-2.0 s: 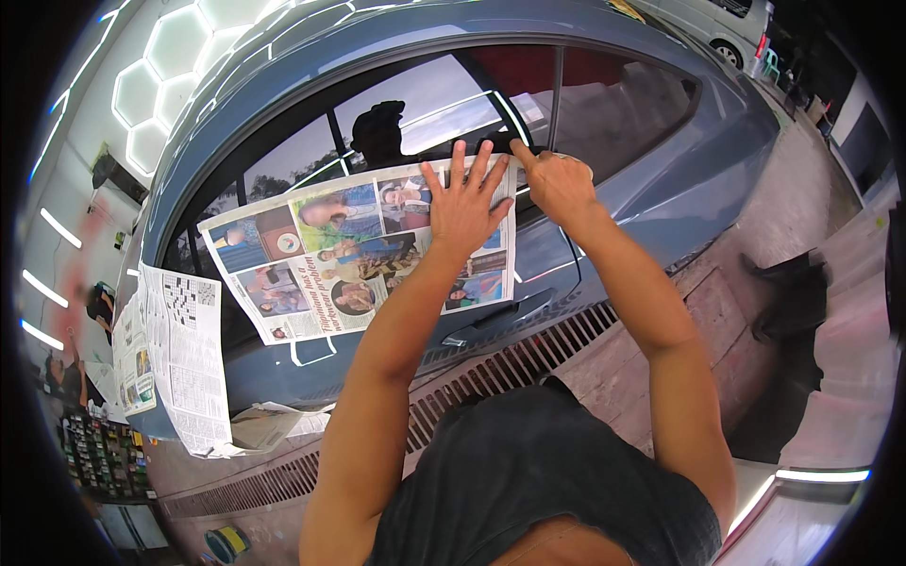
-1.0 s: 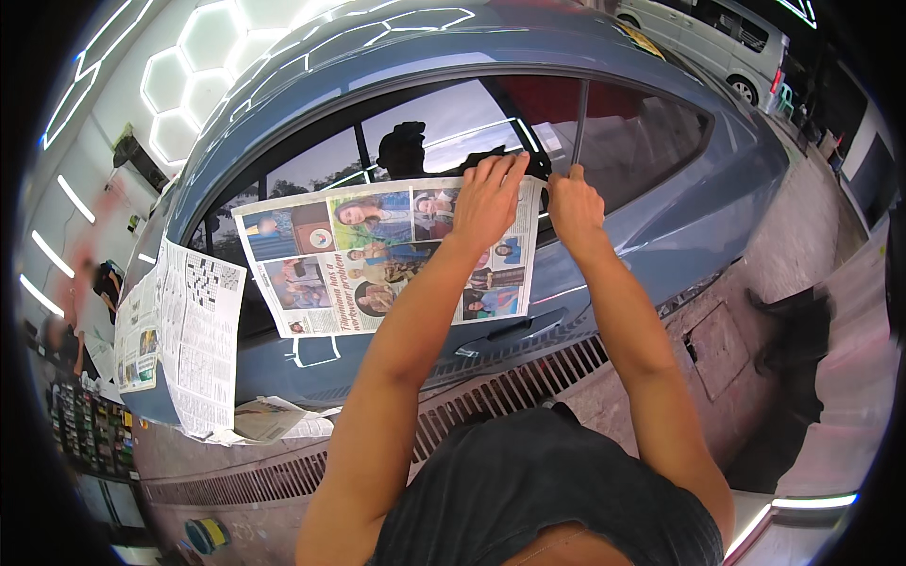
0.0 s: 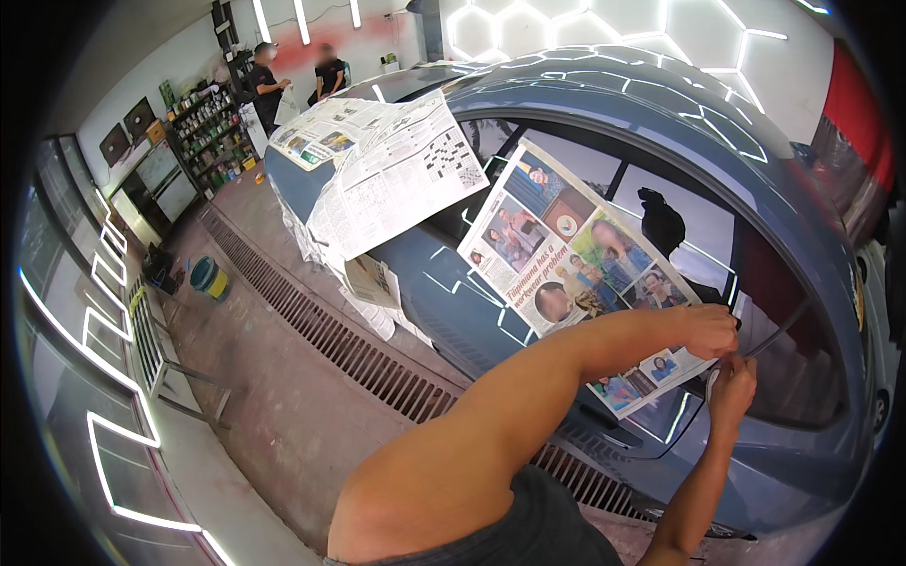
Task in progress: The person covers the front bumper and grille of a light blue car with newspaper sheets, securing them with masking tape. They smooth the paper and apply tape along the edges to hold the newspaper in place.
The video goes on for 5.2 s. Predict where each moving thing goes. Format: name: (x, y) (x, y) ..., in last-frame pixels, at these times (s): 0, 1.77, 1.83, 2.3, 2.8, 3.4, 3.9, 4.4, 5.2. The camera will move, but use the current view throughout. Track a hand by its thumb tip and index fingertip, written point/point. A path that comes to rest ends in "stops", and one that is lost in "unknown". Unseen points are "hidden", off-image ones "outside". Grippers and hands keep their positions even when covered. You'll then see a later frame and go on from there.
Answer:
newspaper sheet with color photos: (580, 272) (541, 408) (508, 410) (484, 491) (442, 516) outside outside outside (320, 518)
roll of masking tape: (715, 382) (710, 438) (706, 447) (563, 518) (565, 554) hidden hidden hidden hidden
left hand: (717, 354)/(716, 349) (627, 500)/(639, 489) (586, 491)/(596, 481) (429, 465)/(431, 462) (395, 458)/(399, 454) outside outside outside (266, 487)/(261, 488)
right hand: (730, 360)/(730, 357) (737, 425)/(744, 406) (733, 440)/(743, 420) (598, 515)/(604, 500) (598, 549)/(598, 544) unknown

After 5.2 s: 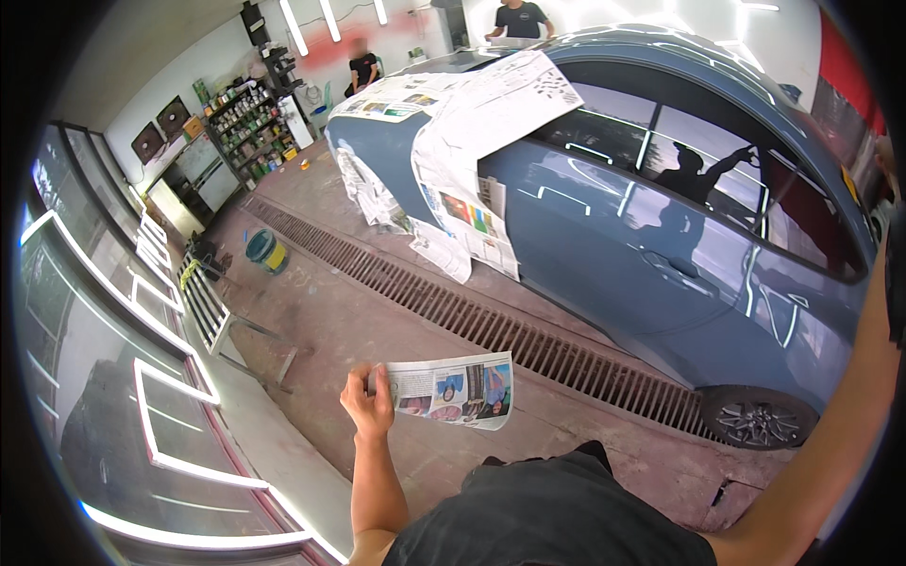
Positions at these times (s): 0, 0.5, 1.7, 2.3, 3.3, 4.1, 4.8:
newspaper sheet with color photos: (446, 391) (365, 335) (287, 217) (251, 163) (260, 121) (272, 101) (301, 80)
roll of masking tape: hidden hidden hidden (283, 145) (271, 107) (283, 89) (313, 72)
left hand: (381, 366)/(374, 369) (310, 316)/(309, 318) (224, 226)/(223, 227) (230, 169)/(228, 166) (264, 119)/(263, 116) (277, 100)/(278, 97) (305, 81)/(307, 80)

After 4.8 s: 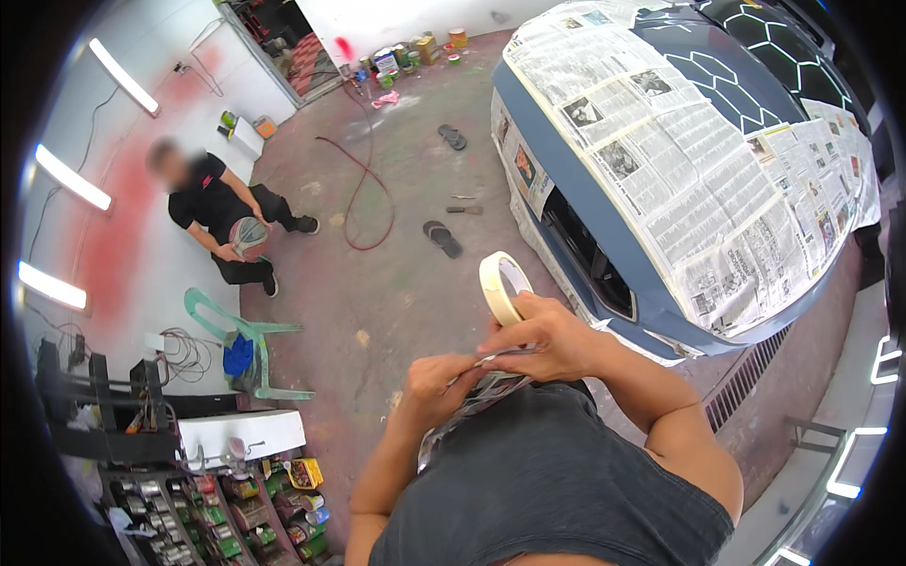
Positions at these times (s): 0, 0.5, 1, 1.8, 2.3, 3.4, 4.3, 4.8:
newspaper sheet with color photos: (478, 399) (433, 319) (450, 355) (432, 457) (423, 475) (364, 389) (388, 433) (389, 405)
roll of masking tape: (505, 289) (546, 290) (599, 442) (526, 536) (502, 524) (382, 435) (480, 423) (462, 442)
left hand: (483, 370)/(481, 360) (427, 311)/(435, 302) (421, 290)/(429, 288) (475, 241)/(495, 219) outside (420, 335)/(435, 328) (367, 393)/(378, 386) (382, 369)/(393, 360)
right hand: (495, 367)/(483, 350) (492, 307)/(497, 301) (542, 431)/(556, 436) (478, 518)/(488, 522) (462, 505)/(466, 506) (362, 444)/(367, 450) (432, 443)/(446, 449) (416, 456)/(432, 449)

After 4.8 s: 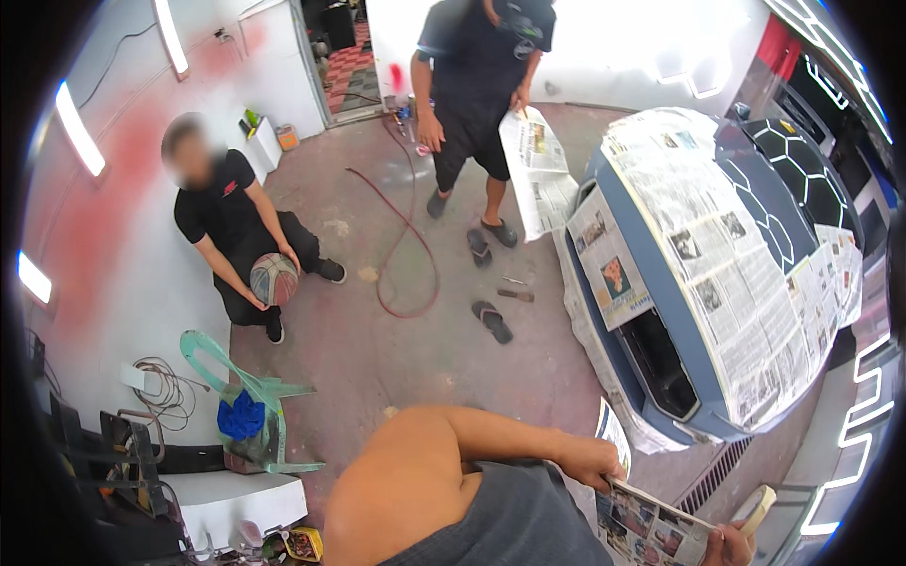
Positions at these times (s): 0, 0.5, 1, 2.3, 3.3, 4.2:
newspaper sheet with color photos: (644, 524) (640, 476) (635, 467) (620, 440) (590, 400) (586, 402)
roll of masking tape: (755, 511) (771, 512) (786, 512) (717, 524) hidden (633, 500)
left hand: (602, 497)/(606, 487) (582, 439)/(584, 432) (534, 372)/(537, 372) (551, 346)/(549, 352) (571, 317)/(570, 320) (578, 293)/(580, 290)
right hand: (714, 536)/(720, 529) (759, 513)/(759, 516) (759, 520)/(758, 525) (706, 528)/(702, 528) (649, 491)/(654, 496) (634, 480)/(638, 482)

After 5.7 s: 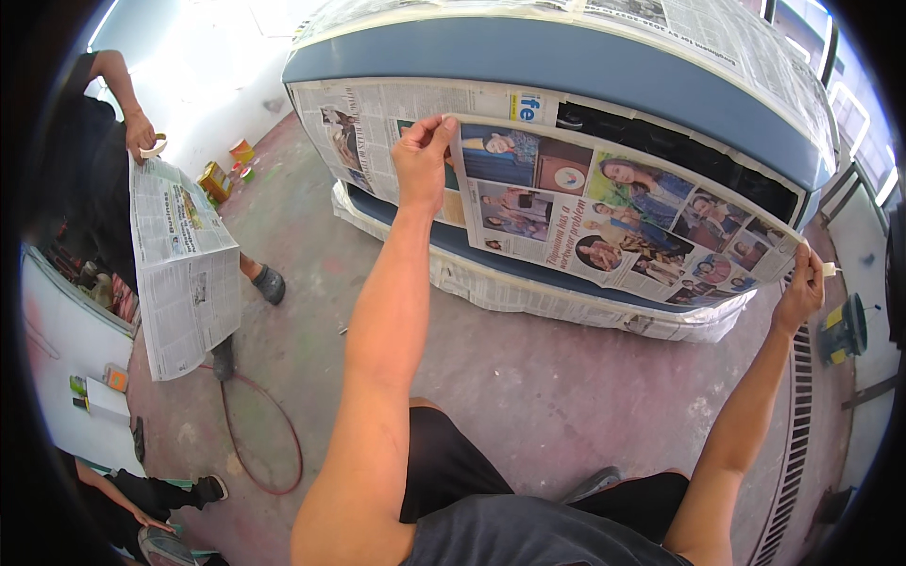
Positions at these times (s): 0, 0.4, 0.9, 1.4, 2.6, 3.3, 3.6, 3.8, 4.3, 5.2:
newspaper sheet with color photos: (612, 219) (611, 214) (612, 213) (614, 216) (615, 249) (607, 231) (630, 243) (631, 241) (608, 235) (607, 234)
roll of masking tape: (827, 269) (830, 265) (830, 264) (828, 267) (829, 289) (820, 280) (807, 270) (810, 271) (816, 281) (816, 279)
left hand: (453, 122)/(452, 119) (464, 107)/(454, 102) (463, 107)/(458, 101) (467, 109)/(457, 106) (458, 174)/(454, 170) (454, 128)/(448, 122) (434, 131)/(434, 129) (428, 137)/(427, 132) (452, 133)/(450, 132) (459, 131)/(454, 129)
right hand: (803, 249)/(802, 246) (807, 243)/(807, 242) (808, 242)/(809, 241) (806, 247)/(805, 245) (805, 274)/(803, 271) (797, 265)/(799, 259) (782, 245)/(783, 244) (784, 243)/(786, 243) (792, 261)/(793, 258) (793, 259)/(793, 255)

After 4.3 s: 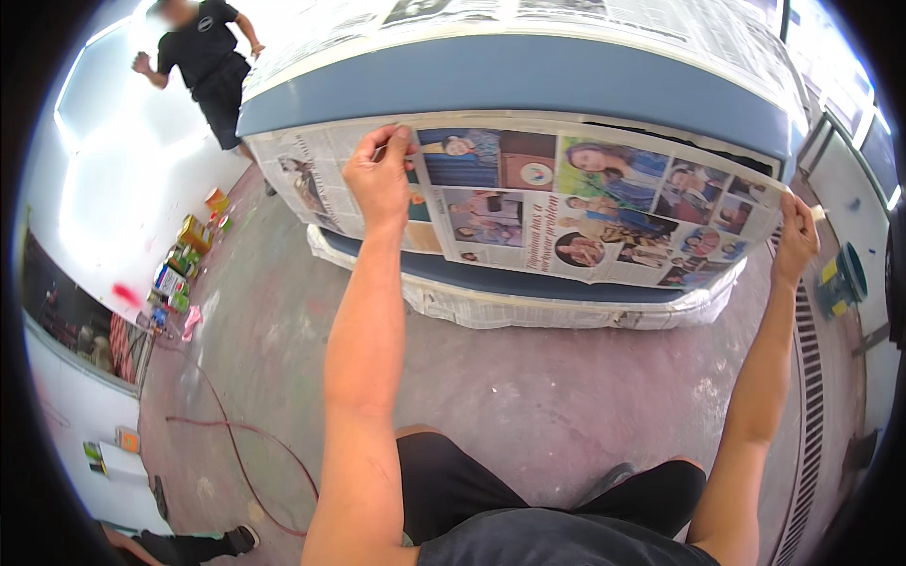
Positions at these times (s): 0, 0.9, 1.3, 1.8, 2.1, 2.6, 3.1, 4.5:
newspaper sheet with color photos: (587, 205) (586, 205) (585, 206) (584, 205) (582, 208) (583, 209) (583, 212) (631, 240)
left hand: (403, 129)/(402, 129) (411, 126)/(405, 125) (411, 126)/(410, 127) (409, 120)/(405, 123) (405, 123)/(402, 123) (408, 117)/(409, 120) (407, 117)/(405, 127) (514, 157)/(470, 124)

